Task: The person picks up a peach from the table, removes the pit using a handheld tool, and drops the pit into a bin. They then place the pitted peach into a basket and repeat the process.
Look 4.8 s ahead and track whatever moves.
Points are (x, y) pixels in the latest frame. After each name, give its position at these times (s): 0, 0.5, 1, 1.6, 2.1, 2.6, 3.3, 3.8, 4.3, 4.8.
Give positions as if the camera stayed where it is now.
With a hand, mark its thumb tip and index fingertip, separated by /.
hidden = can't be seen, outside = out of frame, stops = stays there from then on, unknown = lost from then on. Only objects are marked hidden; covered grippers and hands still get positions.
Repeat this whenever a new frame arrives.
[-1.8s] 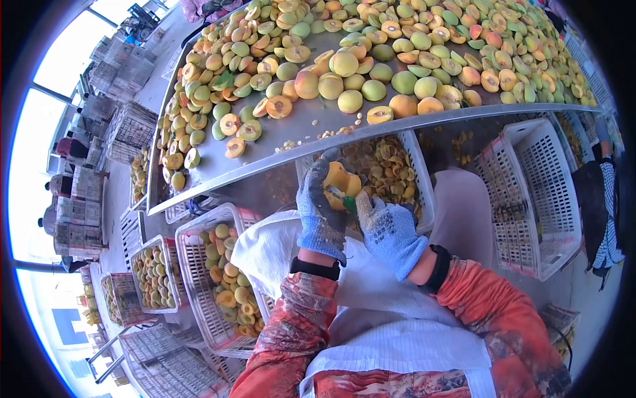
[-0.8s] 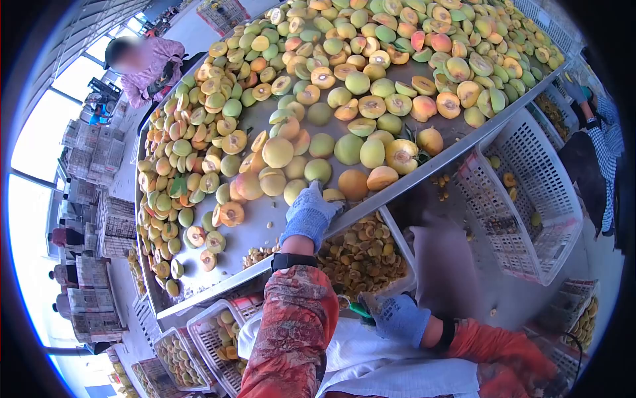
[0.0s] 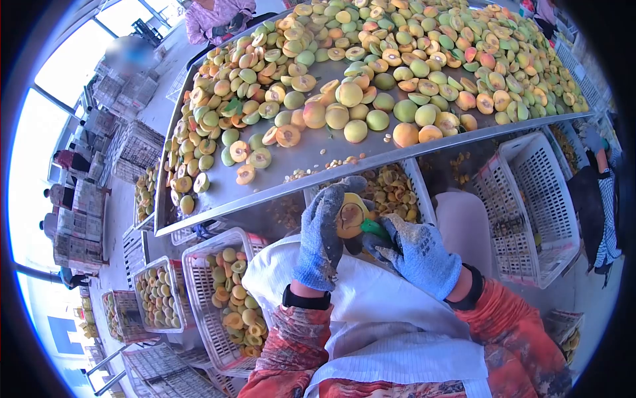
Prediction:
green-handled pitting tool: (370, 227) (344, 267) (334, 252) (369, 229) (384, 222) (390, 200) (359, 232) (394, 204) (412, 188) (375, 233)
yellow peach half: (351, 215) (322, 258) (306, 246) (352, 210) (366, 198) (339, 203) (346, 208) hidden hidden hidden
yellow-green peach half with orange flesh: (356, 131) (356, 131) (356, 131) (356, 131) (356, 131) (356, 131) (356, 131) (356, 131) (350, 133) (353, 225)
left hand: (334, 191)/(351, 185) (304, 237)/(319, 226) (287, 227)/(304, 217) (338, 192)/(340, 188) (353, 177)/(361, 178) (321, 183)/(339, 180) (322, 191)/(338, 185) (307, 154)/(293, 144) (352, 130)/(351, 122) (335, 201)/(357, 196)
right hand: (368, 246)/(385, 230) (339, 286)/(348, 266) (339, 269)/(343, 239) (376, 250)/(373, 231) (389, 239)/(371, 233) (392, 218)/(395, 201) (369, 244)/(364, 219) (392, 218)/(397, 197) (408, 204)/(411, 184) (375, 252)/(383, 225)

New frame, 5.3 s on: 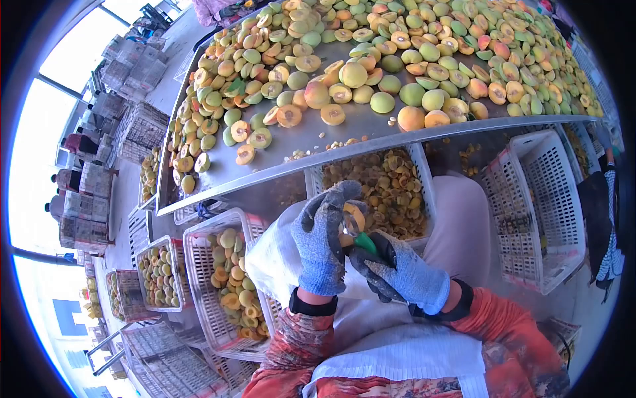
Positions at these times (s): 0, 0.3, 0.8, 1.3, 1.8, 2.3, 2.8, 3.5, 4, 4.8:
green-handled pitting tool: (364, 242) (370, 235) (360, 229) (361, 221) (366, 237) (368, 219) (362, 234) (373, 217) (386, 212) (358, 209)
yellow-green peach half with orange flesh: (351, 223) (353, 218) (344, 210) (339, 202) (349, 224) (355, 195) (357, 188) (361, 178) (368, 188) (340, 198)
left hand: (334, 196)/(347, 190) (350, 200)/(359, 193) (328, 187)/(339, 180) (310, 179)/(326, 170) (328, 198)/(339, 187) (337, 172)/(343, 165) (349, 165)/(341, 159) (356, 160)/(361, 148) (349, 175)/(358, 157) (323, 175)/(340, 165)
right hand: (358, 263)/(364, 235) (366, 255)/(378, 233) (368, 249)/(372, 217) (369, 238)/(370, 207) (369, 259)/(367, 233) (366, 244)/(376, 212) (344, 258)/(349, 236) (373, 233)/(360, 223) (378, 198)/(373, 176) (368, 224)/(368, 204)

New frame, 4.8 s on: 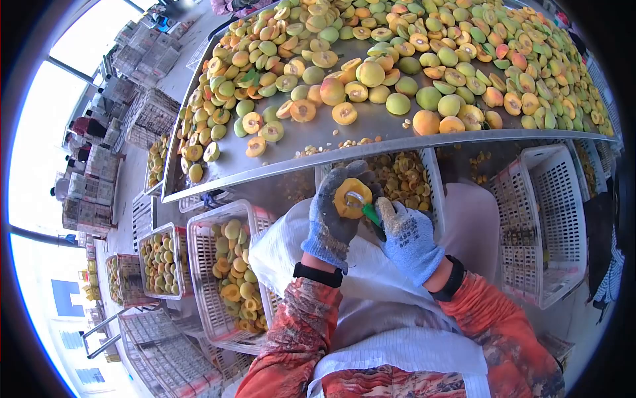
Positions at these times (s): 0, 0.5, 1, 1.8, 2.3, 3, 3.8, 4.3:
green-handled pitting tool: (369, 211) (391, 210) (419, 180) (363, 231) (360, 230) (392, 241) (385, 193) (377, 192)
yellow-green peach half with orange flesh: (352, 198) (262, 217) hidden hidden hidden hidden hidden hidden
yellow peach half: (345, 113) (345, 113) (351, 111) (339, 227) (343, 222) (369, 197) hidden hidden
green peach half: (271, 131) (271, 131) (271, 131) (271, 131) (271, 131) (271, 131) (271, 131) (269, 148)
left hand: (337, 174)/(354, 165) (264, 201)/(262, 189) (346, 114)/(337, 106) (338, 202)/(353, 196) (329, 192)/(340, 185) (358, 167)/(369, 172) (234, 156)/(227, 150) (276, 142)/(277, 132)
right hand: (377, 226)/(379, 207) (389, 226)/(392, 205) (414, 194)/(422, 168) (369, 252)/(376, 218) (360, 246)/(356, 241) (389, 223)/(371, 252) (384, 205)/(394, 194) (375, 210)/(382, 191)

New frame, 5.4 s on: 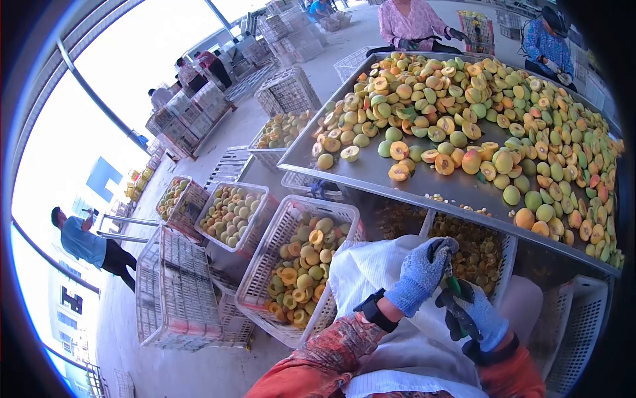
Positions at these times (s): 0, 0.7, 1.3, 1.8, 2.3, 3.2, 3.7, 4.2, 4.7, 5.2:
green-handled pitting tool: (452, 285) (463, 288) (471, 281) (479, 280) (485, 283) (492, 268) (497, 261) (475, 249) (490, 260) (477, 261)
green peach half: (446, 263) hidden hidden (477, 258) (483, 253) (494, 245) (463, 219) (477, 237) (437, 218) hidden
left hand: (446, 247)/(449, 241) (463, 244)/(462, 238) (471, 239)/(472, 229) (478, 237)/(483, 239) (492, 239)/(491, 234) (495, 223)/(497, 231) (458, 202)/(469, 202) (476, 215)/(482, 214) (429, 198)/(438, 197) (387, 171)/(375, 162)
right hand: (445, 295)/(443, 299) (449, 305)/(456, 288) (458, 296)/(466, 278) (468, 304)/(468, 285) (476, 307)/(471, 287) (487, 288)/(480, 269) (487, 273)/(498, 262) (478, 270)/(484, 250) (483, 271)/(494, 258) (471, 273)/(479, 258)

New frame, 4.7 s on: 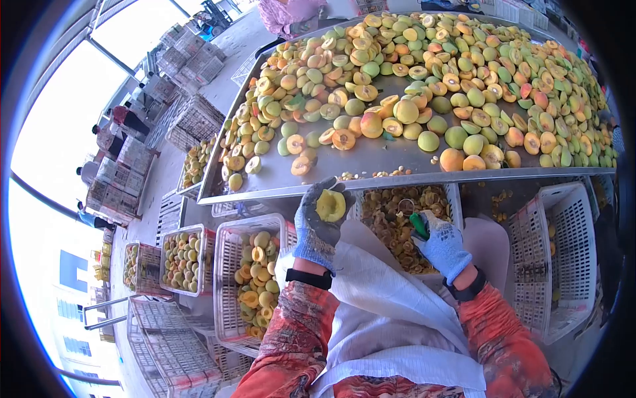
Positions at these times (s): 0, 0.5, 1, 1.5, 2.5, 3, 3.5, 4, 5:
green-handled pitting tool: (416, 222) (406, 227) (404, 228) (380, 239) (389, 265) (413, 266) (418, 254) (411, 245) (423, 208)
orange peach half: (301, 166) (301, 166) (301, 161) (348, 226) (379, 236) (391, 231) (403, 229) (399, 223) (376, 194)
left hand: (317, 189)/(329, 183) (285, 171)/(273, 166) (305, 159)/(303, 152) (329, 203)/(356, 197) (371, 218)/(379, 213) (390, 211)/(393, 207) (403, 208)/(404, 205) (398, 200)/(396, 197) (367, 171)/(381, 170)
right hand: (413, 236)/(421, 219) (402, 241)/(408, 222) (404, 241)/(408, 219) (382, 261)/(391, 231) (378, 282)/(380, 267) (401, 271)/(390, 269) (411, 280)/(407, 264) (404, 271)/(403, 254) (423, 220)/(430, 196)

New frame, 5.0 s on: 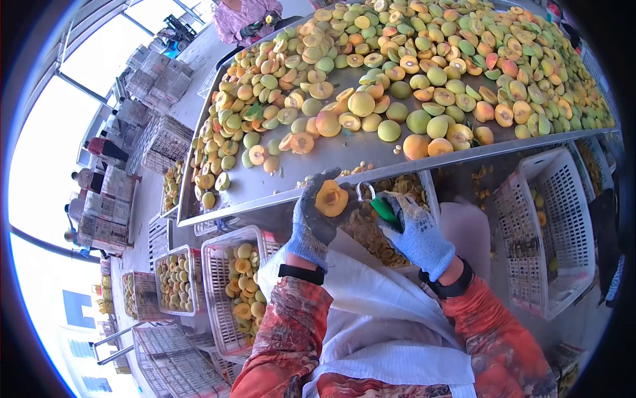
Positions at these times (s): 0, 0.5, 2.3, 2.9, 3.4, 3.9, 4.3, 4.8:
green-handled pitting tool: (381, 207) (353, 220) (341, 226) (328, 273) (354, 293) (381, 229) (383, 217) (383, 218)
orange peach half: (301, 142) (301, 142) (299, 207) (306, 265) (337, 251) hidden hidden hidden
red-blushed peach half: (327, 123) (327, 123) (327, 123) (327, 123) (327, 123) (327, 123) (327, 123) (300, 133)
left hand: (316, 177)/(334, 173) (325, 186)/(337, 181) (301, 198)/(302, 184) (290, 247)/(298, 227) (327, 230)/(336, 221) (225, 253)/(229, 250) (301, 142)/(290, 118) (300, 116)/(301, 114)
right hand: (382, 220)/(386, 193) (370, 238)/(360, 208) (346, 247)/(350, 217) (329, 291)/(331, 263) (344, 285)/(338, 298) (376, 241)/(388, 229) (384, 231)/(394, 220) (383, 231)/(391, 220)

